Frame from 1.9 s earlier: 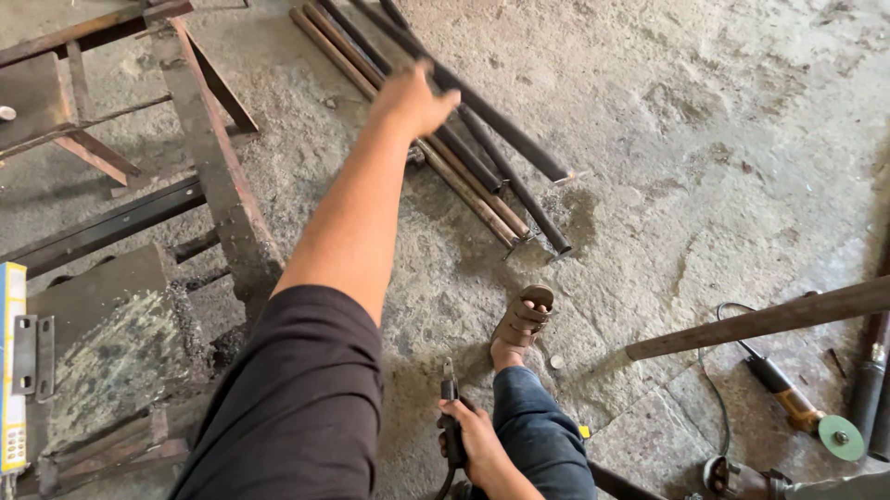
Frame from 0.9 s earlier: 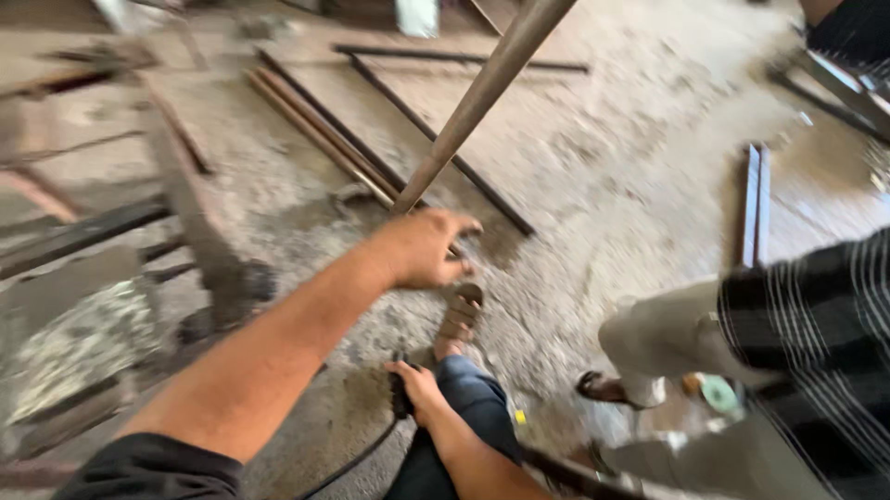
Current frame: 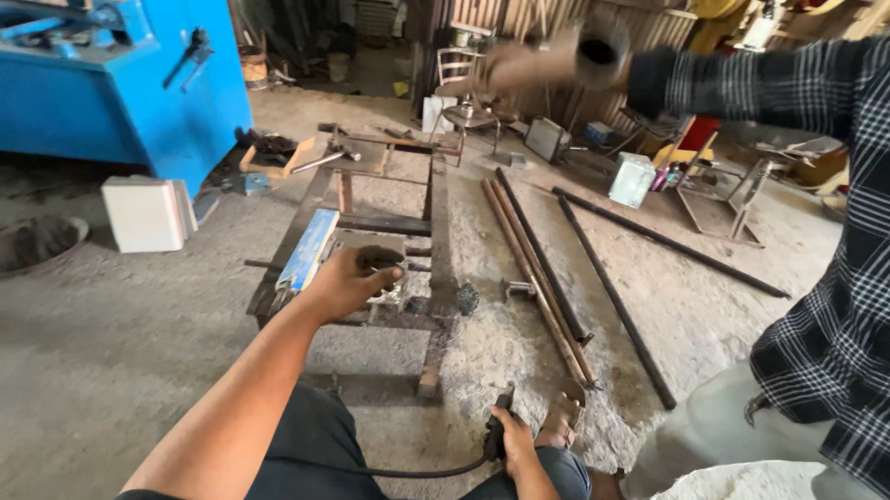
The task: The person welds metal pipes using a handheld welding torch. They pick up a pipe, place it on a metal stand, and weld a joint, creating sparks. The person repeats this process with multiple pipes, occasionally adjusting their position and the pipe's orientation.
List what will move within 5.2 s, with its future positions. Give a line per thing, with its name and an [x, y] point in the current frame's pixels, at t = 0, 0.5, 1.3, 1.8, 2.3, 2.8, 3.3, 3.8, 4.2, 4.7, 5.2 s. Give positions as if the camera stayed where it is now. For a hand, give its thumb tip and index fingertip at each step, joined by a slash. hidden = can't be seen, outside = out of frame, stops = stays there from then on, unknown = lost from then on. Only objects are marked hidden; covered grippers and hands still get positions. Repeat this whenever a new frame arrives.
black welding electrode holder: [498, 425] [494, 433] [505, 440] [504, 439] [501, 441] [508, 448] [505, 439] [505, 435] [501, 432] stops
rusty silver steel pipe: [535, 67] [535, 67] [412, 251] [427, 255] [410, 271] [417, 258] [414, 257] [412, 264] stops
left hand: [397, 272]/[396, 263] [389, 339]/[395, 348] [458, 400]/[415, 380] [436, 408]/[414, 390] [446, 403]/[418, 382] [442, 376]/[430, 369] [430, 346]/[425, 349] [421, 340]/[422, 349] [428, 349]/[426, 352] [427, 347]/[406, 324] [430, 358]/[425, 352]
right hand: [493, 403]/[491, 405] [489, 409]/[488, 419] [504, 409]/[504, 419] [502, 411]/[501, 424] [497, 414]/[498, 428] [504, 418]/[503, 433] [501, 415]/[499, 427] [499, 411]/[500, 423] [496, 410]/[497, 421] stops

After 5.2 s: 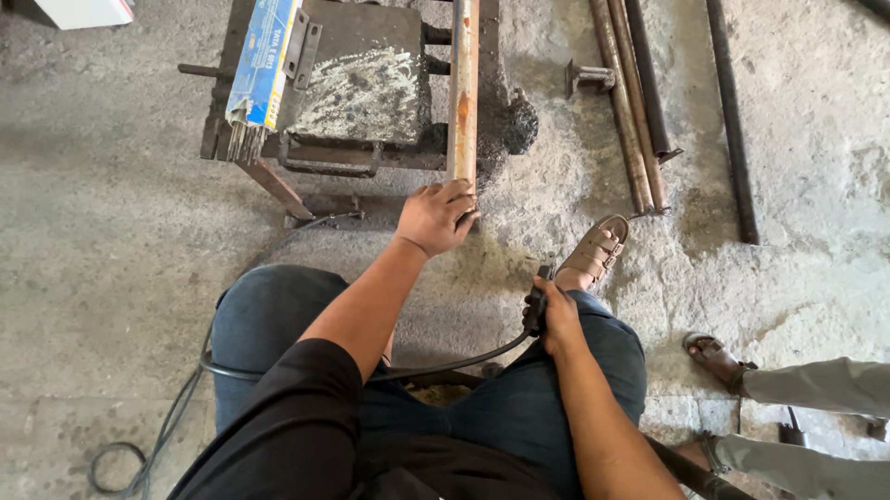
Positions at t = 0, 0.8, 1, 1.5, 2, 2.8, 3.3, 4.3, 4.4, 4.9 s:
black welding electrode holder: [538, 301] [540, 307] [539, 307] [537, 319] [543, 325] [537, 321] [535, 325] [532, 323] [533, 323] [537, 327]
small flat metal plate with holes: [307, 56] [307, 56] [307, 56] [307, 56] [314, 69] [320, 70] [320, 55] [347, 94] [365, 121] [446, 301]
left hand: [472, 216]/[467, 207] [379, 120]/[374, 144] [444, 176]/[431, 193] [450, 191]/[429, 197] [319, 114]/[309, 108] [302, 103]/[290, 99] [322, 94]/[306, 88] [367, 140]/[369, 144] [380, 155]/[383, 158] [427, 269]/[440, 265]
right hand: [537, 279]/[536, 288] [540, 283]/[537, 295] [538, 283]/[536, 295] [535, 292]/[534, 302] [543, 299]/[540, 311] [535, 295]/[533, 305] [533, 298]/[531, 307] [532, 297]/[529, 309] [534, 298]/[530, 308] [539, 303]/[534, 314]

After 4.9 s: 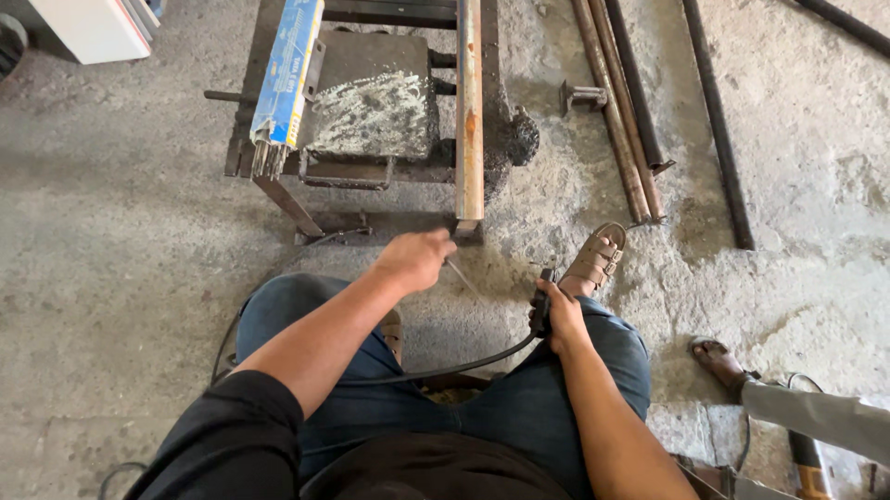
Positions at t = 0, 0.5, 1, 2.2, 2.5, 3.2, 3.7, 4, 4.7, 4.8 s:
black welding electrode holder: [542, 306] [556, 297] [539, 274] [508, 267] [509, 268] [512, 266] [541, 260] [554, 262] [606, 259] [594, 246]
small flat metal plate with holes: [456, 272] [467, 227] [475, 231] [476, 236] [477, 236] [480, 235] [485, 237] [487, 239] [472, 248] [472, 248]
left hand: [435, 252]/[447, 248] [442, 230]/[440, 230] [447, 239]/[446, 236] [449, 241]/[448, 239] [448, 243]/[449, 239] [457, 237]/[455, 237] [457, 239]/[454, 240] [457, 243]/[455, 241] [417, 204]/[409, 187] [407, 194]/[399, 184]
right hand: [543, 282]/[539, 293] [549, 282]/[554, 283] [507, 298]/[553, 256] [482, 297]/[519, 249] [482, 297]/[520, 249] [487, 298]/[526, 251] [513, 283]/[551, 249] [540, 273]/[566, 249] [596, 262]/[601, 261] [577, 257]/[601, 241]

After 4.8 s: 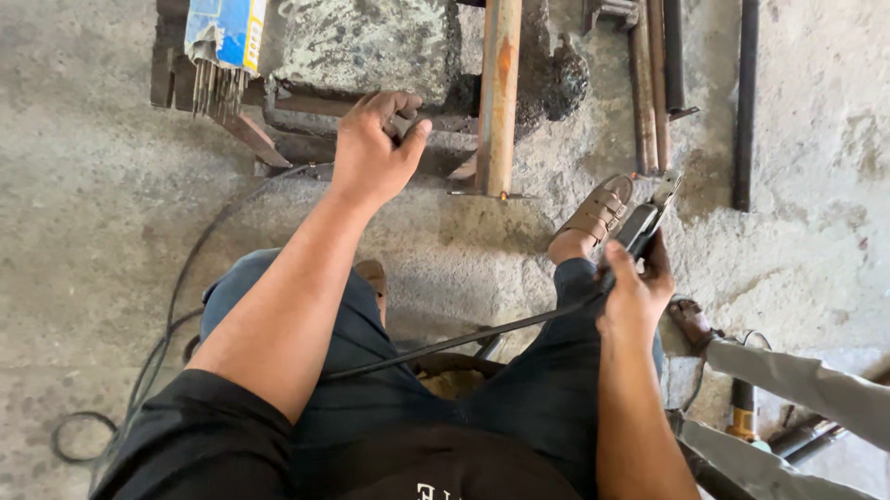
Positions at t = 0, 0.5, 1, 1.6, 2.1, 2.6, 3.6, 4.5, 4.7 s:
black welding electrode holder: [637, 231] [507, 230] [507, 221] [509, 223] [513, 225] [518, 224] [546, 227] [537, 232] [535, 230]
left hand: [425, 126]/[415, 107] [392, 84]/[381, 71] [387, 77]/[374, 56] [389, 76]/[371, 55] [392, 77]/[375, 56] [389, 74]/[374, 53] [391, 76]/[380, 55] [402, 73]/[393, 53] [404, 73]/[393, 54]
right hand: [616, 242]/[642, 222] [495, 282]/[523, 219] [494, 274]/[522, 211] [494, 272]/[521, 210] [494, 275]/[524, 215] [499, 272]/[534, 209] [519, 269]/[563, 223] [509, 271]/[545, 224] [508, 274]/[547, 226]

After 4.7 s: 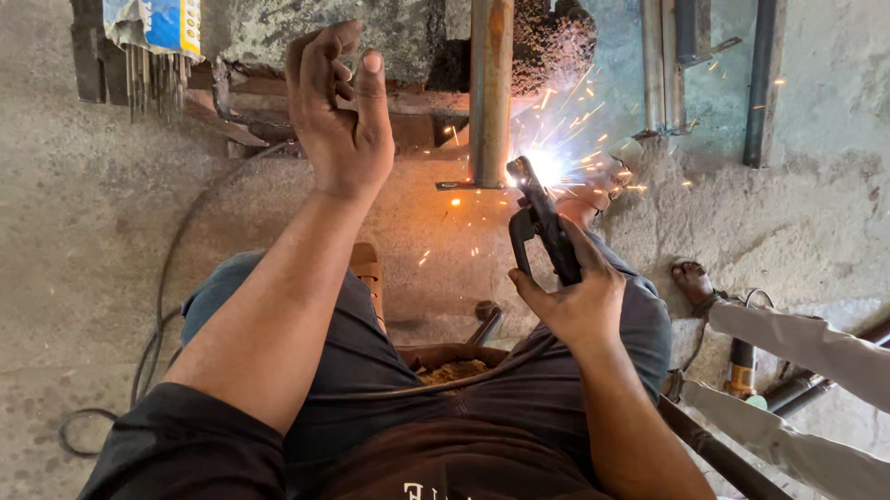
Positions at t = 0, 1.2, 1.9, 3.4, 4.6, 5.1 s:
black welding electrode holder: [542, 222] [546, 220] [591, 202] [538, 247] [539, 246] [551, 260]
left hand: [373, 58]/[357, 32] [370, 58]/[356, 30] [363, 59]/[349, 28] [60, 61]/[51, 55] outside [76, 425]/[57, 403]
right hand: [515, 272]/[556, 217] [517, 267]/[562, 215] [576, 251]/[598, 202] [511, 268]/[548, 233] [511, 271]/[546, 236] [519, 282]/[559, 246]

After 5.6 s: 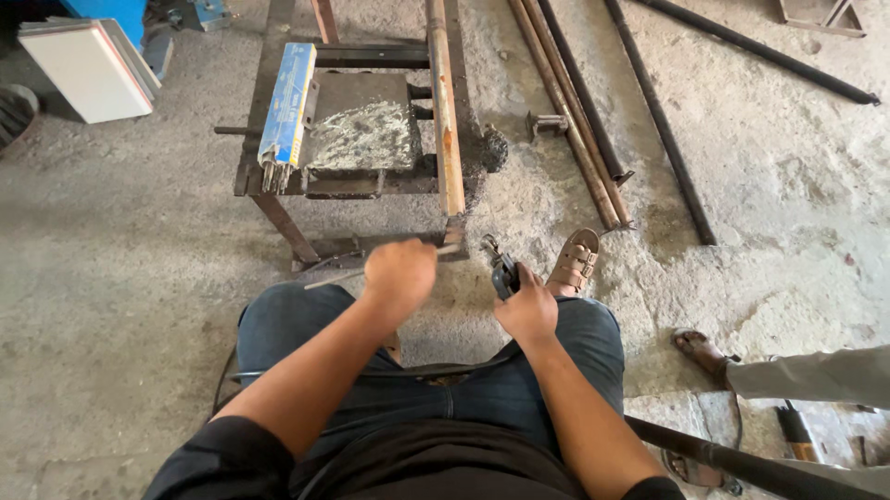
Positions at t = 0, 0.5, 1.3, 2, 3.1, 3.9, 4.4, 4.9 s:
black welding electrode holder: [503, 272] [506, 270] [516, 261] [516, 263] [595, 308] [519, 282] [528, 223] [567, 216]
thin welding rod: [382, 267] [374, 265] [381, 273] [381, 269] [539, 207] [496, 229] [498, 158] [531, 155]
left hand: [418, 264]/[414, 268] [402, 259]/[402, 261] [424, 264]/[428, 250] [423, 263]/[429, 252] [401, 174]/[384, 158] [360, 170]/[355, 170] stops
right hand: [499, 294]/[521, 262] [502, 293]/[521, 262] [504, 284]/[506, 275] [503, 287]/[505, 277] [546, 329]/[588, 304] [484, 297]/[519, 269] [490, 239]/[524, 221] [535, 219]/[561, 210]

